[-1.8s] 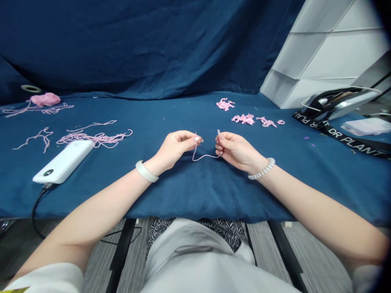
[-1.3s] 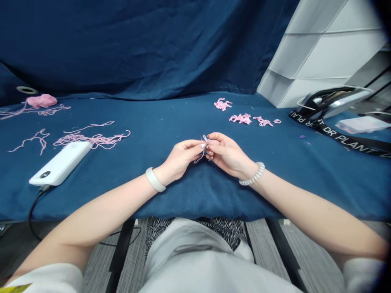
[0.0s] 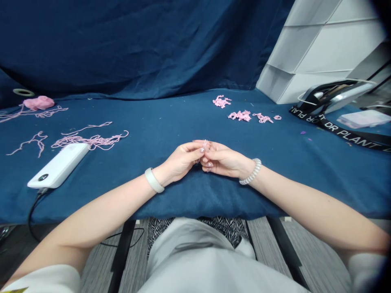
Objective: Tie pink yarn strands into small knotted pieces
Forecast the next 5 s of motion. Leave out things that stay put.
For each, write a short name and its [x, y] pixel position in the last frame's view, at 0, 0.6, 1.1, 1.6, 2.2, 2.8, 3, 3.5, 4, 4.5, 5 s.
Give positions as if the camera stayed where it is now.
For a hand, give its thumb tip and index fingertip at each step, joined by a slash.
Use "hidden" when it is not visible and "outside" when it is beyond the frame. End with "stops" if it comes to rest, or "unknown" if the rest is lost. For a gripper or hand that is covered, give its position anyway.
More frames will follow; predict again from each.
short pink yarn strand: [205, 147] [198, 148] [198, 151] [200, 152] [200, 155] [199, 155] [199, 155] [198, 154] [194, 147] [191, 144] [190, 154]
left hand: [209, 151]/[212, 148] [202, 140]/[202, 143] [204, 142]/[201, 145] [207, 150]/[203, 150] [206, 150]/[204, 153] [203, 147]/[205, 152] [203, 147]/[205, 152] [202, 145]/[203, 148] [192, 132]/[189, 139] [185, 127]/[180, 136] [193, 133]/[188, 141]
right hand: [203, 154]/[198, 147] [201, 152]/[197, 135] [195, 155]/[195, 137] [196, 162]/[195, 139] [198, 167]/[196, 138] [198, 167]/[196, 139] [198, 167]/[195, 139] [198, 166]/[195, 140] [203, 153]/[200, 138] [200, 156]/[197, 155] [199, 166]/[194, 168]

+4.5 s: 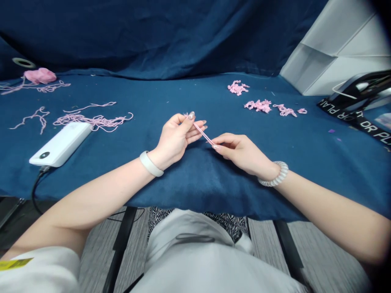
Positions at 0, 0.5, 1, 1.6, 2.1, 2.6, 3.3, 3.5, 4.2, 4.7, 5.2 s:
short pink yarn strand: [202, 133] [200, 144] [201, 155] [208, 151] [212, 153] [212, 158] [216, 153] [216, 153] [213, 158] [214, 153] [214, 156]
left hand: [198, 112]/[190, 123] [208, 120]/[199, 129] [212, 124]/[203, 133] [220, 134]/[207, 139] [225, 147]/[217, 151] [227, 153]/[217, 161] [224, 154]/[216, 160] [227, 157]/[215, 160] [227, 158]/[215, 165] [222, 148]/[222, 152] [223, 157]/[219, 161]
right hand: [211, 147]/[207, 146] [209, 159]/[202, 159] [213, 155]/[215, 156] [223, 144]/[224, 147] [224, 146]/[223, 149] [224, 147]/[221, 152] [218, 155]/[207, 145] [217, 158]/[206, 149] [214, 160]/[212, 158] [220, 139]/[220, 145] [219, 142]/[220, 147]

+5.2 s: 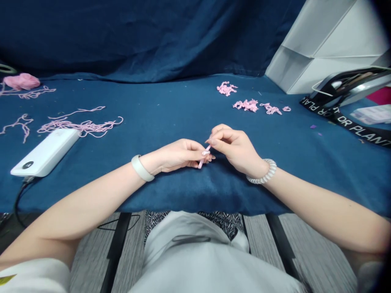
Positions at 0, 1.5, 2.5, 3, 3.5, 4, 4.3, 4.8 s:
short pink yarn strand: [204, 156] [211, 155] [204, 134] [201, 136] [202, 136] [206, 141] [208, 145] [209, 151]
left hand: [212, 156]/[209, 161] [210, 169]/[207, 170] [205, 143]/[209, 140] [207, 140]/[197, 136] [206, 137]/[195, 134] [210, 143]/[199, 141] [214, 148]/[202, 146] [216, 155]/[209, 150]

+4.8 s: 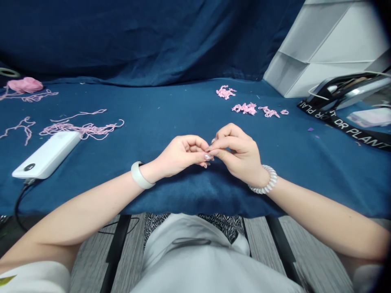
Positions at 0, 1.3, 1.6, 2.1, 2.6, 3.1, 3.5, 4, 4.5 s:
left hand: [215, 157]/[209, 153] [215, 157]/[207, 156] [216, 160]/[206, 157] [211, 150]/[202, 152] [209, 146]/[202, 149] [208, 146]/[201, 149] [209, 147]/[201, 150] [210, 148]/[201, 151] [209, 152]/[200, 153]
right hand: [210, 150]/[208, 153] [209, 143]/[211, 166] [204, 149]/[212, 164] [205, 144]/[212, 155] [209, 145]/[210, 152] [211, 147]/[212, 153] [209, 153]/[211, 157] [208, 156]/[214, 162] [214, 150]/[214, 152]

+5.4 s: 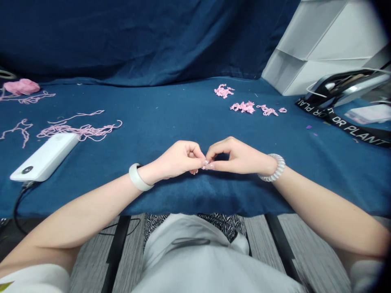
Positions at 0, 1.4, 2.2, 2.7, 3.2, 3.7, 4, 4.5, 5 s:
short pink yarn strand: [206, 164] [204, 173] [199, 166] [201, 164] [197, 163] [207, 146] stops
left hand: [210, 164]/[203, 163] [203, 156]/[202, 158] [200, 145]/[200, 150] [196, 143]/[195, 142] [189, 127]/[198, 128] [207, 149]/[205, 149] [209, 147]/[203, 150] [205, 152]/[206, 153] [210, 148]/[202, 140]
right hand: [208, 168]/[207, 168] [207, 174]/[207, 179] [202, 168]/[203, 172] [203, 164]/[207, 169] [201, 166]/[208, 171] [208, 148]/[213, 156] [208, 145]/[212, 155] [209, 148]/[209, 154] [209, 148]/[208, 151]

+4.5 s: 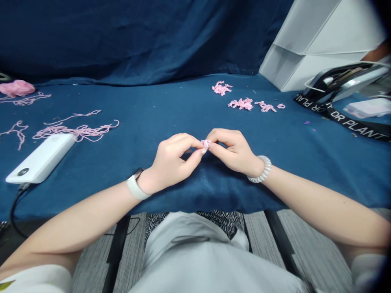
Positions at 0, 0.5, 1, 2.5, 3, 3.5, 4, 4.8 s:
short pink yarn strand: [205, 145] [206, 143] [208, 143] [205, 143] [205, 138] [205, 141] [205, 145] [204, 137]
left hand: [202, 149]/[204, 151] [207, 145]/[199, 138] [206, 144]/[208, 139] [207, 144]/[203, 147] [203, 139]/[199, 141] [205, 142]/[201, 143] [206, 145]/[203, 147] [193, 138]/[194, 131]
right hand: [206, 145]/[206, 152] [206, 145]/[206, 149] [207, 145]/[206, 150] [208, 140]/[211, 148] [211, 136]/[213, 146] [208, 137]/[206, 144] [203, 145]/[206, 152] [208, 133]/[209, 143]

